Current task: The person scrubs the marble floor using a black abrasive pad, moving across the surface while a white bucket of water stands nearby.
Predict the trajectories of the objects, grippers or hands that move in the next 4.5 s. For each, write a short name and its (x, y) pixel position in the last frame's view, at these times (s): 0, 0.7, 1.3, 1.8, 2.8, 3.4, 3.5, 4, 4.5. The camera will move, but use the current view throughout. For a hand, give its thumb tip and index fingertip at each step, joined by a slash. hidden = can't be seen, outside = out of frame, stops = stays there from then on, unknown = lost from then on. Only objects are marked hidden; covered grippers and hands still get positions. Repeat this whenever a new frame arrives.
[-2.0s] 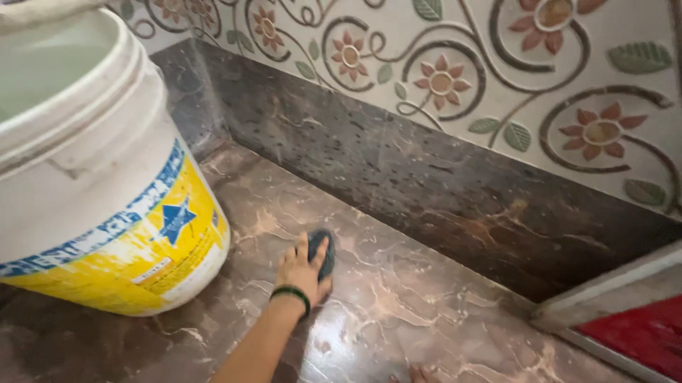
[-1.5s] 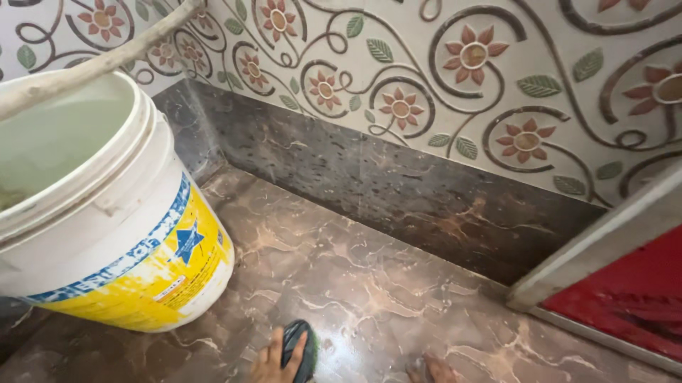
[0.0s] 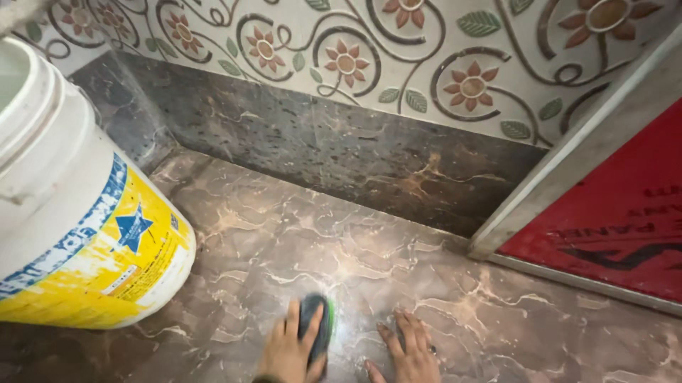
black and green scrub pad: (315, 330) (347, 276) (363, 241) (352, 302) (344, 281) (327, 277) (329, 268) (324, 283) (333, 312)
left hand: (323, 344)/(323, 301) (356, 304)/(350, 258) (372, 268)/(366, 228) (361, 333)/(358, 281) (356, 308)/(350, 263) (340, 306)/(331, 264) (343, 293)/(332, 251) (340, 308)/(325, 265) (349, 334)/(330, 289)
right hand: (369, 365)/(382, 325) (375, 361)/(387, 321) (397, 341)/(410, 300) (396, 341)/(410, 300) outside/(419, 344) (425, 347)/(414, 325) (427, 340)/(418, 324) (409, 373)/(422, 333) (406, 378)/(424, 329)

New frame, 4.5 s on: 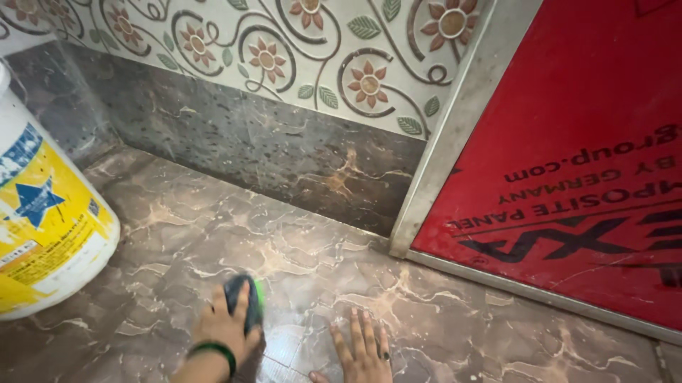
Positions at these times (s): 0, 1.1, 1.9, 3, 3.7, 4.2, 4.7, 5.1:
black and green scrub pad: (244, 305) (280, 243) (305, 244) (338, 311) (356, 374) (366, 325) (381, 279) (409, 371)
left hand: (258, 328)/(244, 281) (297, 269)/(282, 230) (327, 264)/(304, 227) (354, 342)/(340, 291) outside/(366, 340) (378, 355)/(372, 299) (395, 309)/(387, 263) outside/(424, 336)
right hand: (313, 372)/(334, 321) (309, 365)/(333, 313) (318, 366)/(342, 316) (431, 354)/(454, 323) (445, 352)/(461, 328) (447, 354)/(464, 330) (442, 354)/(461, 332) (474, 368)/(488, 349)

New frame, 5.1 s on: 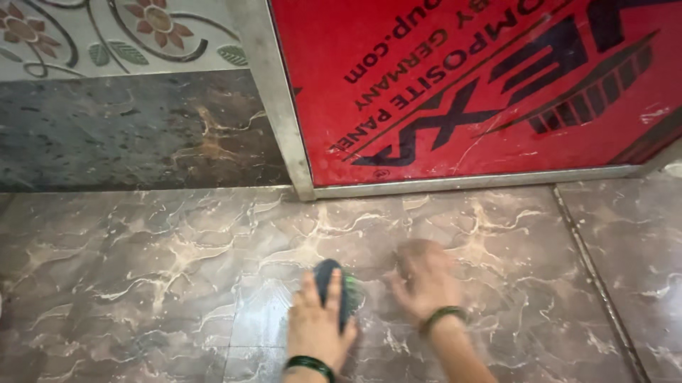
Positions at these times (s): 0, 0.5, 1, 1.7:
black and green scrub pad: (332, 294) (337, 215) (383, 213) (370, 218)
left hand: (356, 315)/(339, 260) (359, 240)/(337, 200) (404, 235)/(375, 195) (389, 238)/(363, 193)
right hand: (390, 270)/(403, 250) (423, 264)/(445, 237) stops

